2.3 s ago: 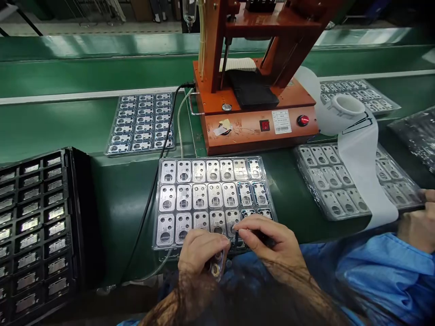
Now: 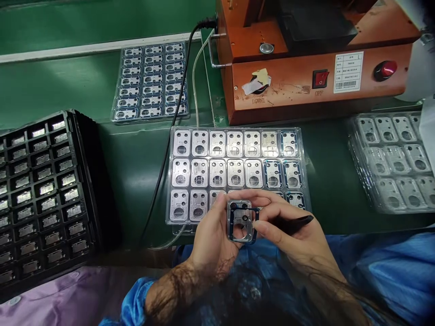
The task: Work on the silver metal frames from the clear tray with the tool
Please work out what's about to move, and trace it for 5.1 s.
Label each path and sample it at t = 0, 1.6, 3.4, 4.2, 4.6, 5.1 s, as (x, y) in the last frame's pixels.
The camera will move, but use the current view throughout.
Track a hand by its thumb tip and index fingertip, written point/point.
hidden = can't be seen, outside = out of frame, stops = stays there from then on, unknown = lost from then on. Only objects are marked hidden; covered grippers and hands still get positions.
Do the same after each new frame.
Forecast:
black tweezer tool: (291, 224) (284, 234) hidden (264, 237) (261, 241) (259, 247)
thin black gasket: (243, 223) (241, 222) (242, 225) (241, 223) (240, 222) (235, 216)
left hand: (232, 188)/(255, 193) (229, 188)/(254, 195) (244, 223)/(252, 201) (253, 220)/(259, 207) (250, 219)/(256, 207) (243, 215)/(247, 202)
right hand: (249, 221)/(256, 235) (253, 209)/(256, 224) unknown

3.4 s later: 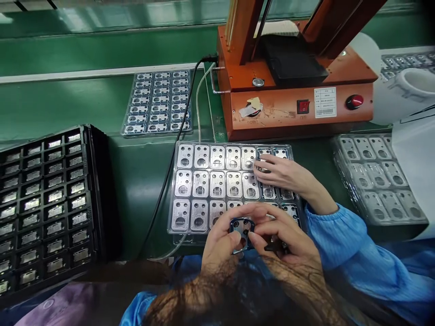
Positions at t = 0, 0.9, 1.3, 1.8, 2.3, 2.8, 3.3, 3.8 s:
silver metal frame: (241, 234) (240, 232) (239, 231) (235, 226) (234, 225) (236, 226) (239, 235) (238, 235)
black tweezer tool: hidden (262, 244) (259, 249) (257, 255) (257, 253) (264, 252) (313, 274) (275, 250)
thin black gasket: (241, 232) (240, 230) (239, 229) (235, 224) (234, 224) (236, 225) (239, 234) (238, 234)
left hand: (243, 229)/(250, 210) (251, 226)/(256, 215) (248, 225)/(254, 215) (242, 221)/(246, 210) (243, 219)/(246, 210) (242, 219)/(246, 211) (253, 223)/(251, 214) (246, 221)/(246, 209)

